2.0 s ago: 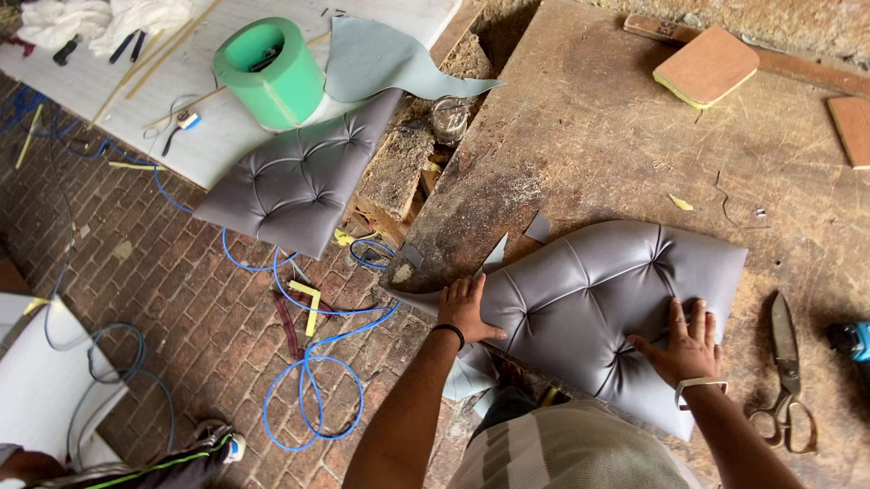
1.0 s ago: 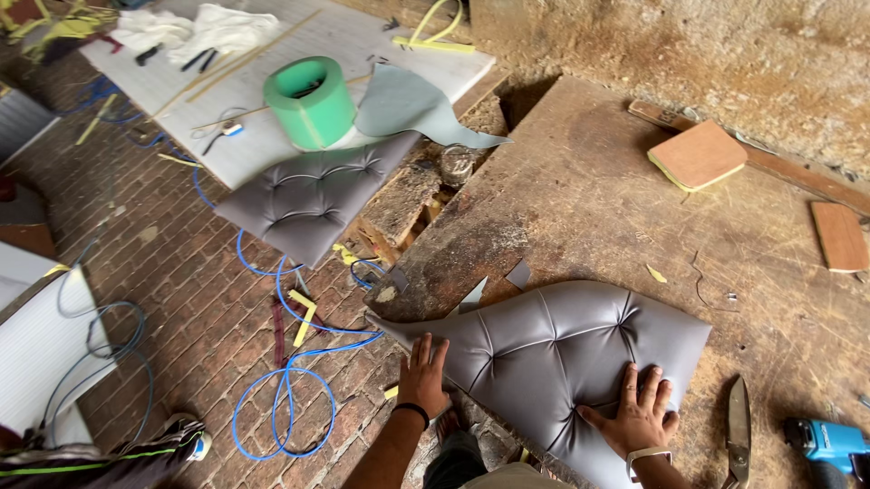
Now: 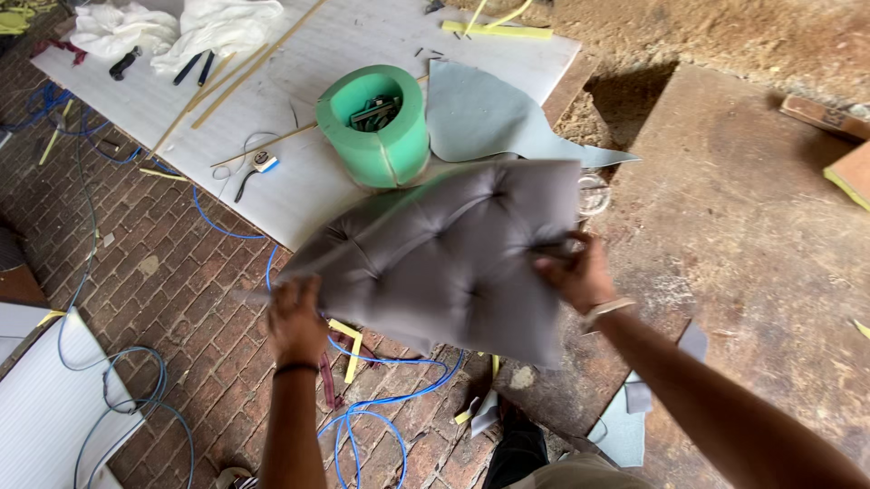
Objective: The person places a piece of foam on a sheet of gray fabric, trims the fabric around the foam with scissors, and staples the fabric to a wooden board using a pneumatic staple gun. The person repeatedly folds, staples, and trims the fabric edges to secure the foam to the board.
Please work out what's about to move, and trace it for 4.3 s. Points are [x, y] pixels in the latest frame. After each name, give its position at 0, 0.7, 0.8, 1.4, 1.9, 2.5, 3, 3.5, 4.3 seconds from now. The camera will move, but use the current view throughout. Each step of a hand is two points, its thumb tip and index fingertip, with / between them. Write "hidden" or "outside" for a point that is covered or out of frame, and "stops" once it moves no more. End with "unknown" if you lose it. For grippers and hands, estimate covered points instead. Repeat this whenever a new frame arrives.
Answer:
gray tufted cushion panel: [442, 255] [413, 255] [414, 259] [402, 261] [435, 231] stops
gray fabric sheet: [487, 117] [488, 107] [484, 106] [716, 55] outside [826, 376] [813, 412] [805, 403] [814, 403]
wooden board with yellow foam pad: [854, 174] [854, 174] [854, 174] [854, 174] [854, 174] [854, 174] [854, 174] outside [846, 445]
left hand: [326, 313]/[317, 274] [404, 260]/[356, 238] [404, 261]/[356, 240] [387, 260]/[343, 240] [777, 383]/[797, 361] [774, 460]/[759, 396] [791, 465]/[796, 419] [791, 461]/[763, 365] outside/[811, 422]
right hand: [540, 263]/[561, 238] [520, 139]/[529, 158] [531, 114]/[531, 135] outside/[855, 97] outside outside outside outside outside

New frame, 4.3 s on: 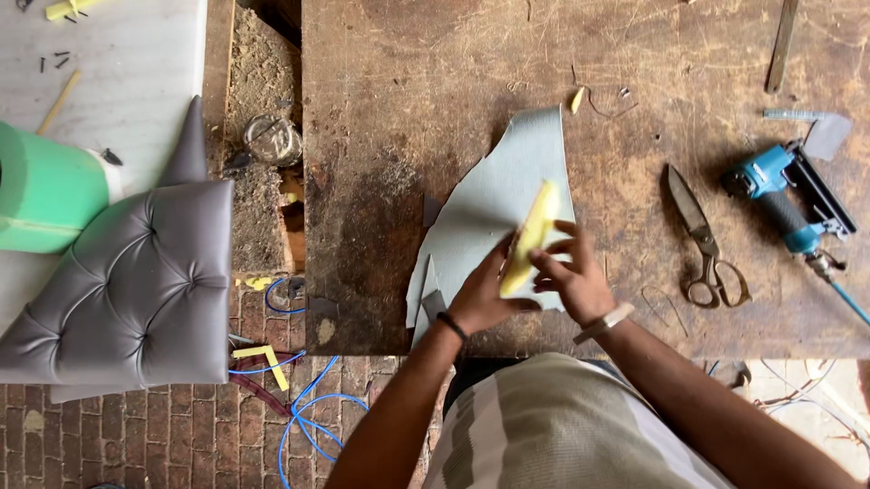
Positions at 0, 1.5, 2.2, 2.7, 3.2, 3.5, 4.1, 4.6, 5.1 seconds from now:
gray fabric sheet: [492, 224] [500, 241] [510, 241] [510, 241] [510, 241] [518, 245] [496, 247] [478, 256] [476, 258]
wooden board with yellow foam pad: [529, 239] [509, 250] [522, 246] [519, 255] stops
large metal scissors: [705, 240] [693, 249] [705, 269] [705, 266] [637, 336] [533, 429] [444, 364] [426, 350] [411, 309]
left hand: [522, 294]/[502, 238] [405, 319]/[407, 299] [511, 298]/[515, 214] [503, 303]/[512, 225] [508, 304]/[505, 229] [447, 320]/[438, 289] [421, 337]/[423, 335] [404, 341]/[410, 345] [399, 356]/[409, 354]
right hand: [534, 258]/[562, 226] [682, 290]/[701, 267] [679, 307]/[691, 313] [670, 303]/[681, 323] [616, 380]/[620, 380] [534, 473]/[543, 478] [432, 408]/[447, 418] [417, 389]/[436, 401] [408, 347]/[423, 365]

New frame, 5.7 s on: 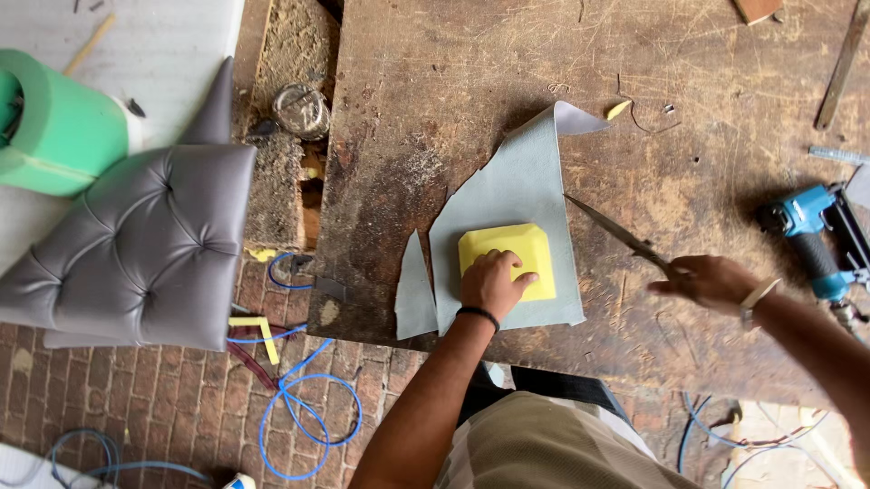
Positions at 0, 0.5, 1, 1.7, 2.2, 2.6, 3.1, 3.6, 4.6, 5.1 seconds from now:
gray fabric sheet: [506, 244] [506, 244] [506, 244] [506, 244] [506, 244] [506, 244] [506, 244] [506, 244] [521, 268] [513, 273]
large metal scissors: [632, 242] [589, 174] [562, 186] [519, 192] [505, 189] [581, 172] [594, 224] [591, 220] [565, 300] [696, 281]
left hand: [530, 273]/[514, 265] [532, 256]/[513, 254] [532, 261]/[513, 256] [534, 263]/[514, 257] [531, 262]/[513, 256] [531, 260]/[513, 255] [531, 259]/[513, 255] [529, 257]/[511, 252] [458, 247]/[442, 229] [465, 246]/[456, 242]
right hand: [653, 287]/[661, 283] [632, 196]/[643, 180] [610, 205]/[624, 188] [562, 217]/[571, 195] [535, 210]/[545, 190] [600, 211]/[621, 214] [612, 269]/[630, 260] [607, 261]/[641, 260] [557, 350]/[560, 356] [672, 321]/[686, 321]

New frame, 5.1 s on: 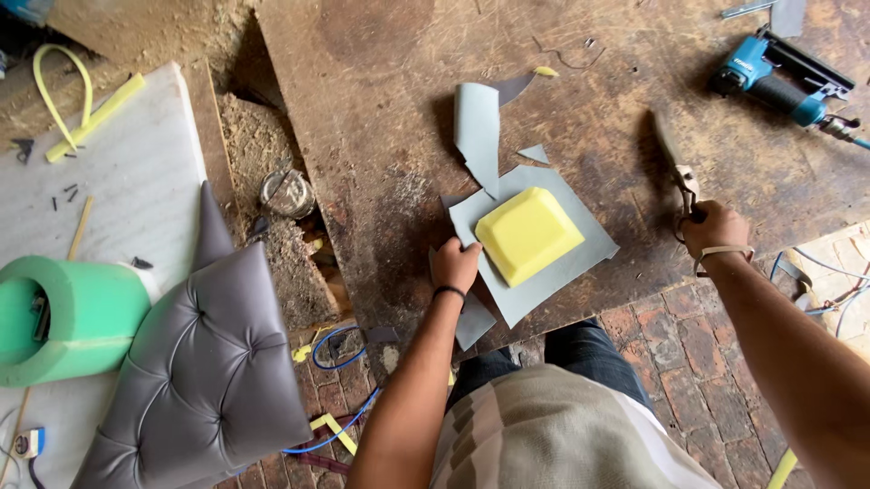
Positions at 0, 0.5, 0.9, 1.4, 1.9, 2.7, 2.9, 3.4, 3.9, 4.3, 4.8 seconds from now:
gray fabric sheet: [530, 242] [525, 233] [540, 252] [646, 220] [619, 215] [619, 221] [632, 219] [667, 222] [614, 216] [593, 205] [569, 190]
wooden board with yellow foam pad: [529, 235] [527, 243] [615, 230] hidden hidden hidden hidden [635, 214] [597, 222] [590, 207] [561, 195]
left hand: [478, 243]/[468, 245] [487, 248]/[474, 246] [508, 252]/[498, 257] [606, 238]/[585, 226] [559, 252]/[546, 258] [597, 244]/[555, 231] [581, 221]/[551, 226] [582, 229]/[580, 189] [577, 255]/[555, 228] [512, 206]/[555, 194] [479, 208]/[509, 207]
right hand: [681, 216]/[692, 210] [545, 238]/[548, 220] [637, 216]/[632, 202] [676, 222]/[668, 203] [674, 206]/[673, 172] [646, 235]/[650, 210] [669, 206]/[650, 195] [705, 238]/[685, 236] [641, 206]/[629, 195] [601, 186]/[588, 178] [579, 169]/[568, 154]

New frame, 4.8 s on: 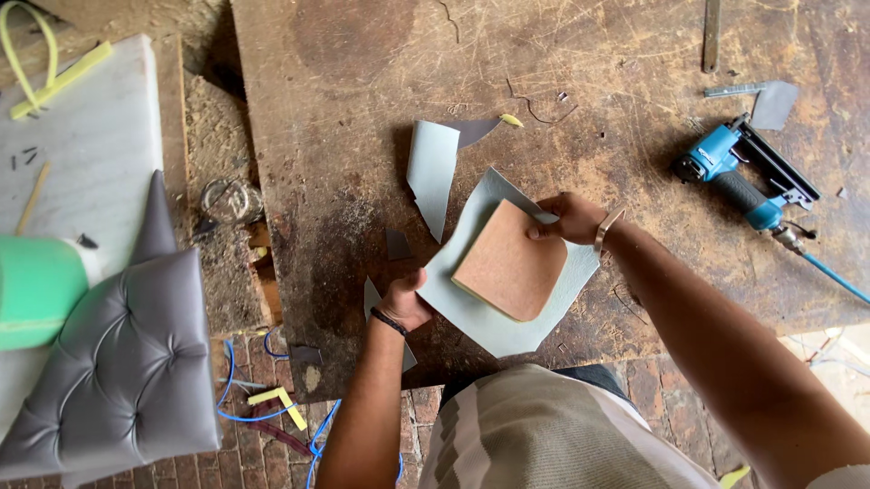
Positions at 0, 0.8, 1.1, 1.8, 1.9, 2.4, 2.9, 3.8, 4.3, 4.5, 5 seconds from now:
gray fabric sheet: [508, 264] [515, 244] [552, 226] [531, 247] [533, 249] [538, 253] [528, 245] [528, 244] [527, 234] [535, 239] [534, 231]
wooden board with yellow foam pad: [510, 259] [515, 244] hidden hidden hidden [550, 252] [542, 250] [543, 239] [539, 227] stops
blue pneumatic staple gun: [744, 173] [744, 173] [744, 173] [744, 173] [744, 173] [738, 156] [601, 217] [613, 273] [636, 281] [636, 281] [610, 280]
left hand: [413, 268]/[457, 261] [499, 250]/[472, 204] [551, 278]/[524, 212] [547, 214]/[537, 170] [559, 227]/[549, 178] [550, 228]/[538, 183] [541, 217]/[539, 171] [538, 225]/[519, 181] [499, 210]/[500, 187] [522, 236]/[496, 206] [527, 257]/[498, 210]
right hand: [533, 237]/[529, 216] [514, 248]/[547, 220] [568, 205]/[553, 204] [561, 208]/[546, 206] [565, 203]/[551, 205] [717, 181]/[760, 138] [609, 251]/[622, 239] [600, 311]/[604, 255] [540, 274]/[532, 254] [543, 273]/[536, 254] [598, 302]/[613, 276]

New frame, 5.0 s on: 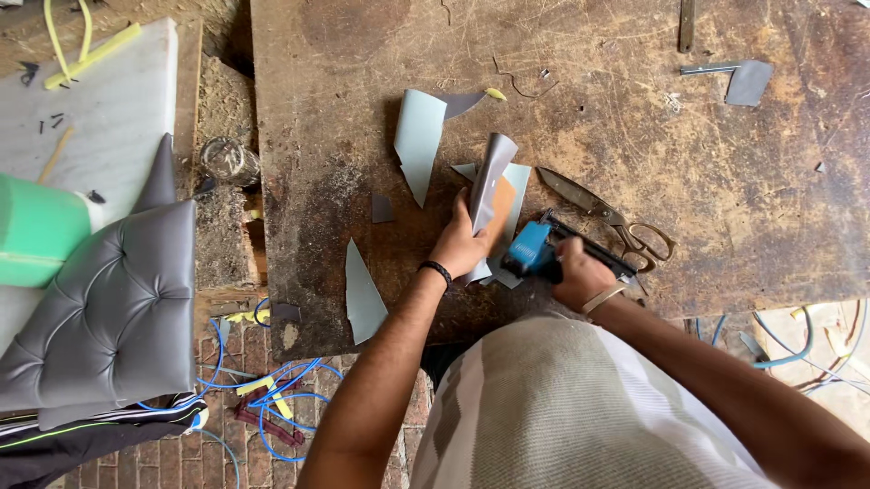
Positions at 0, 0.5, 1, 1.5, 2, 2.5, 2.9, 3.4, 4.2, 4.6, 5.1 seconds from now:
gray fabric sheet: [492, 206] [492, 203] [492, 204] [482, 164] [463, 216] [459, 206] [457, 212] [474, 204] [475, 219] [464, 224] [463, 217]
wooden board with yellow foam pad: [500, 206] [500, 206] [500, 207] [483, 203] [464, 199] [474, 220] [469, 204] [471, 220] [473, 247] [471, 231] [473, 216]
blue pneumatic staple gun: [560, 253] [547, 212] [537, 224] [565, 258] [531, 206] [531, 206] [531, 206] [531, 206] [537, 208] [533, 221] [547, 248]
left hand: [484, 231]/[460, 186] [483, 233]/[467, 181] [479, 236]/[470, 181] [467, 225]/[451, 171] [435, 186]/[444, 171] [450, 210]/[441, 184] [431, 186]/[452, 192] [484, 185]/[457, 153] [474, 222]/[465, 170] [465, 219]/[448, 173] [441, 202]/[447, 181]
right hand: [554, 280]/[569, 255] [544, 243]/[557, 233] [543, 253]/[551, 237] [526, 261]/[529, 217] [504, 235]/[474, 196] [446, 156]/[453, 180] [447, 169]/[448, 189] [508, 234]/[527, 244] [524, 234]/[537, 217] [526, 246]/[540, 226] [475, 264]/[469, 211]

